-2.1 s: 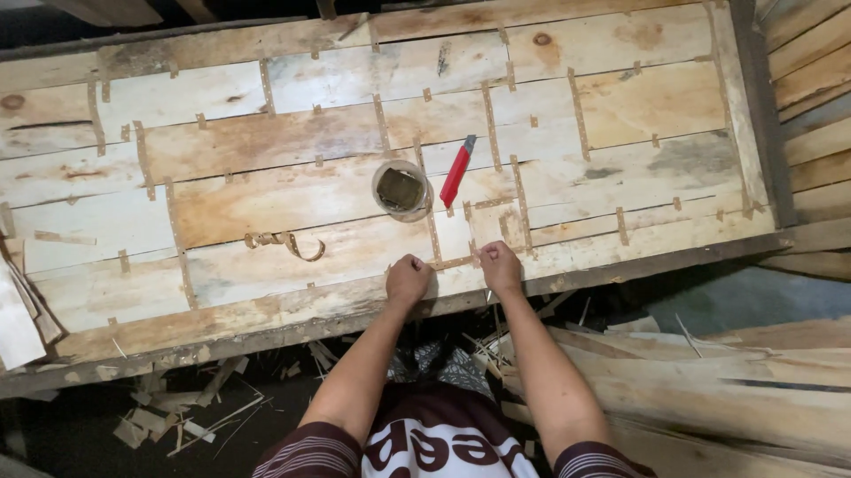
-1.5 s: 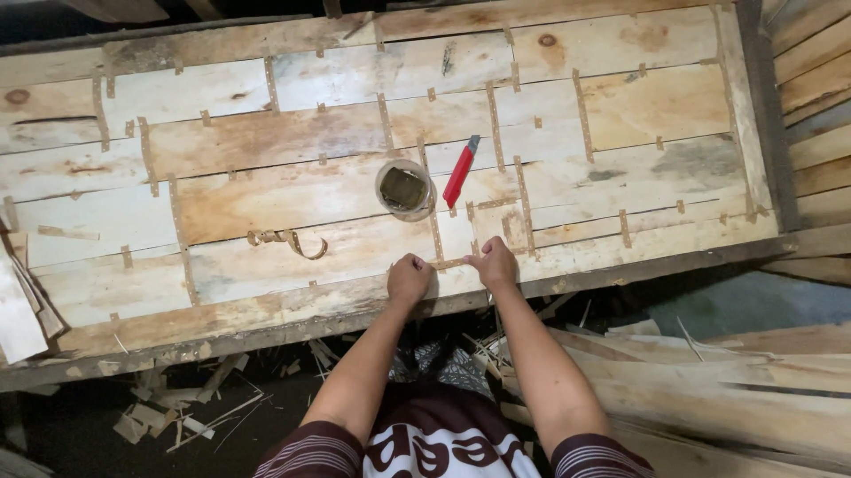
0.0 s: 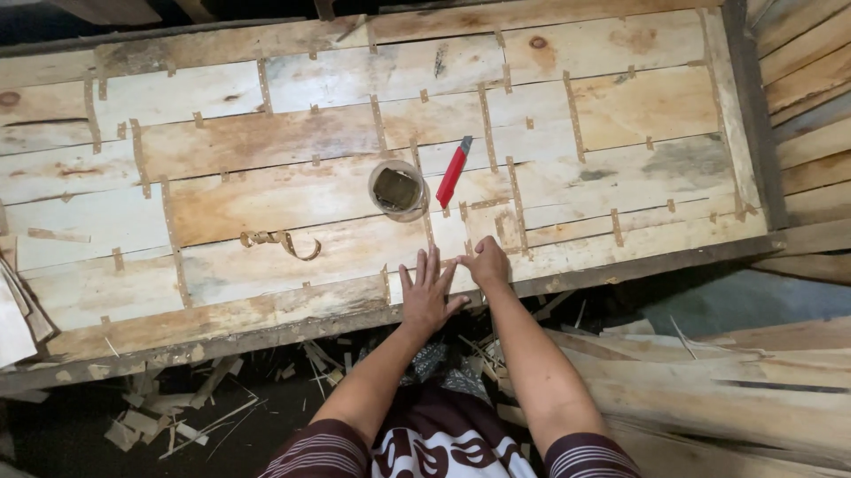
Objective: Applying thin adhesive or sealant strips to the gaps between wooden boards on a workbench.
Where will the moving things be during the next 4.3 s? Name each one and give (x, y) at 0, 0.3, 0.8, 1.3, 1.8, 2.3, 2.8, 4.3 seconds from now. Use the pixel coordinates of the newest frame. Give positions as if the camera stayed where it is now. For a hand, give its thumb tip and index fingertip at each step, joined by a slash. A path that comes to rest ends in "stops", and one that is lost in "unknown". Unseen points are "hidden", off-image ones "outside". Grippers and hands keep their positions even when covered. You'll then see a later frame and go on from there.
left hand: (468, 298)/(456, 256) (467, 296)/(450, 255) (461, 293)/(446, 258) (455, 293)/(437, 262) (458, 292)/(449, 257) (457, 293)/(448, 257) (455, 298)/(448, 261) (453, 301)/(439, 260)
right hand: (456, 260)/(481, 252) (456, 260)/(482, 252) (459, 259)/(483, 250) (458, 259)/(484, 251) (458, 259)/(483, 251) (474, 246)/(482, 252) (461, 263)/(488, 258) (466, 262)/(487, 261)

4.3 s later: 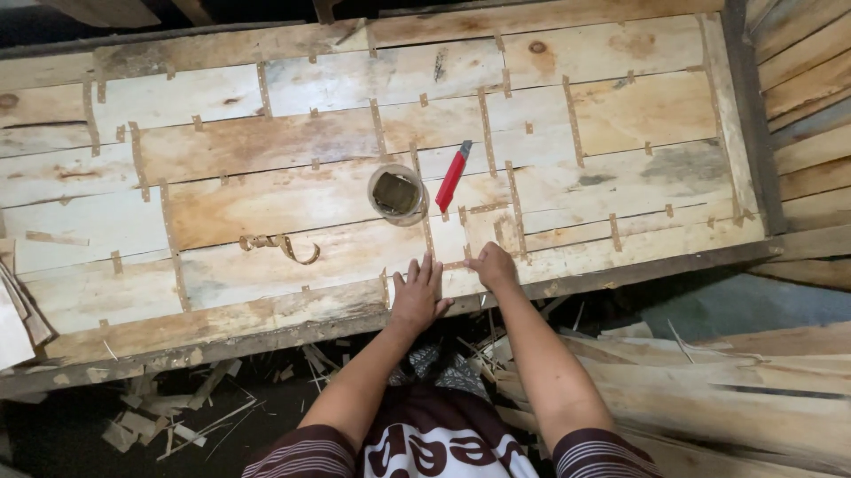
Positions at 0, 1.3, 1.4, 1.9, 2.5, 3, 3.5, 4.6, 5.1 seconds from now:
brown adhesive tape strip: (451, 266) (427, 271) stops
left hand: (451, 302)/(437, 261) (406, 276)/(405, 265) (405, 275)/(405, 265) (402, 271)/(402, 265) (403, 271)/(403, 265) (399, 271)/(400, 266) (405, 268)/(408, 265) (416, 272)/(409, 276) (418, 276)/(413, 277)
right hand: (464, 263)/(485, 262) (442, 265)/(455, 264) (440, 266)/(456, 265) (439, 267)/(458, 265) (427, 269)/(456, 260) (421, 272)/(452, 262) (431, 260)/(458, 257) (419, 273)/(459, 252) (420, 271)/(460, 252)

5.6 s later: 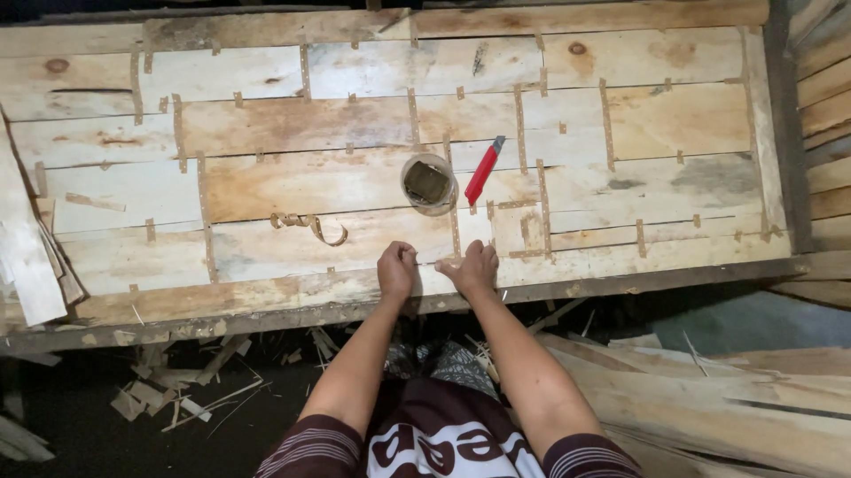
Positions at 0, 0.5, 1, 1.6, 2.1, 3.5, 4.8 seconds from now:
left hand: (411, 249)/(410, 250) (411, 251)/(409, 250) (413, 253)/(410, 251) (421, 264)/(411, 250) (428, 275)/(426, 267) (433, 287)/(442, 273) (453, 282)/(435, 267)
right hand: (438, 269)/(476, 250) (472, 240)/(470, 243) (415, 213)/(430, 187) (428, 210)/(435, 189) (470, 259)/(467, 246) (471, 289)/(449, 265) (415, 217)/(427, 197)

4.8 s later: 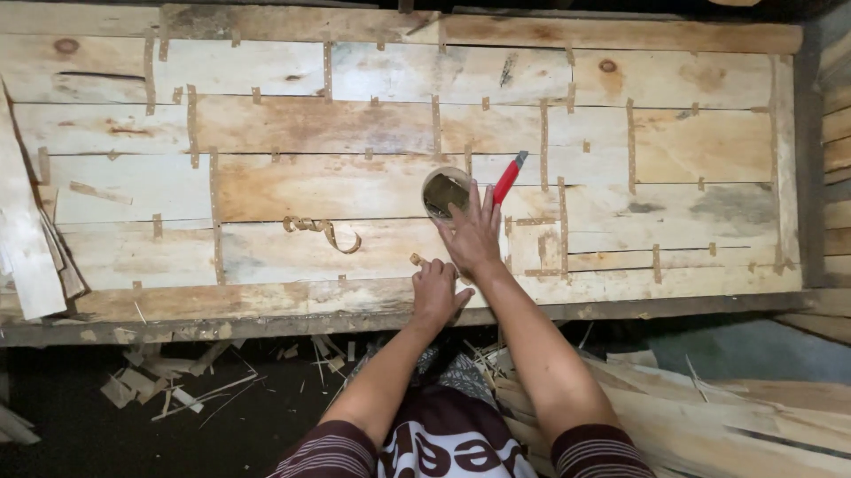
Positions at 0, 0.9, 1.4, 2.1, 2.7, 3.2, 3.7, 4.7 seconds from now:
left hand: (472, 294)/(454, 276) (462, 286)/(457, 276) (460, 290)/(457, 282) (462, 289)/(457, 280) (455, 285)/(448, 268) (444, 281)/(447, 256) stops
right hand: (438, 225)/(452, 205) (482, 279)/(468, 264) (481, 280)/(468, 265) (481, 287)/(465, 274) (473, 276)/(487, 258) (469, 272)/(488, 259) (466, 274)/(488, 258) (460, 273)/(490, 253)

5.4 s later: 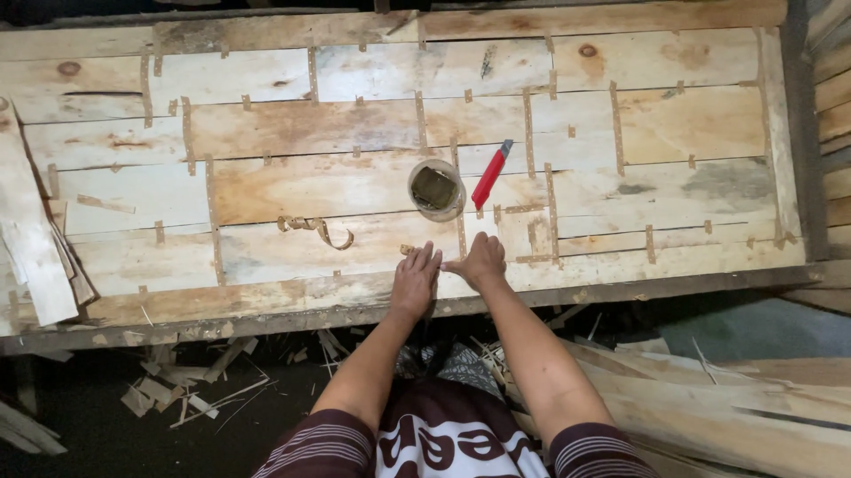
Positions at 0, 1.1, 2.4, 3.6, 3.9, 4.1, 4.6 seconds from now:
left hand: (435, 274)/(439, 252) (436, 274)/(438, 253) (447, 293)/(443, 260) stops
right hand: (442, 269)/(478, 242) (441, 271)/(476, 242) (457, 266)/(477, 250) (466, 256)/(476, 249) (494, 246)/(498, 245) (501, 244)/(507, 246) (479, 264)/(500, 253)

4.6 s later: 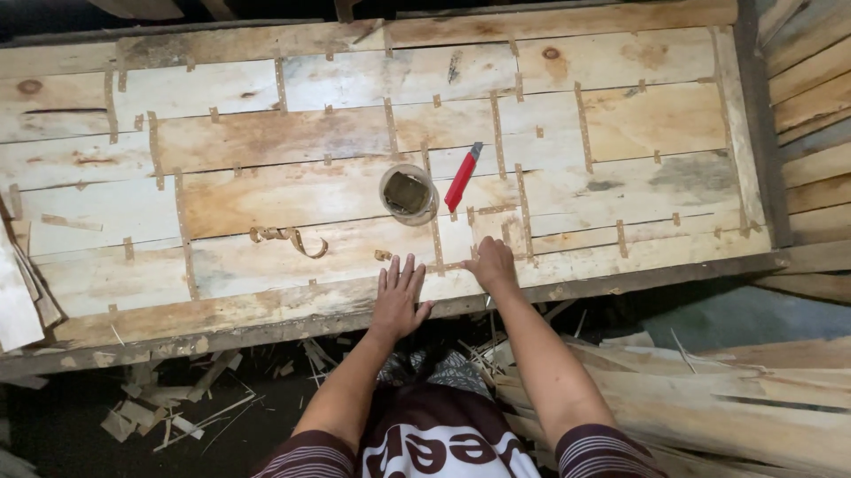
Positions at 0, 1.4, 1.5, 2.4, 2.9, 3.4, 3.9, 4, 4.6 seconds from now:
clear plastic cup with sponge: (408, 194) (408, 194) (408, 194) (408, 194) (408, 194) (409, 206) (434, 197) (445, 195) (407, 206)
small curled tape piece: (383, 255) (383, 255) (383, 255) (383, 267) (391, 262) (389, 253) (398, 242) (401, 240) (396, 211)
left hand: (432, 302)/(420, 264) (434, 306)/(421, 274) (433, 308)/(420, 275) (385, 263)/(385, 255) (389, 260)/(386, 253) (386, 249)/(388, 243) (398, 237)/(394, 239) (397, 236)/(395, 238) (397, 212)/(393, 214)
right hand: (461, 267)/(482, 255) (430, 268)/(449, 264) (430, 270)/(449, 263) (407, 261)/(411, 259) (409, 261)/(409, 258) (416, 236)/(426, 238) (451, 208)/(458, 208) (462, 205)/(471, 208) (442, 202)/(458, 198)

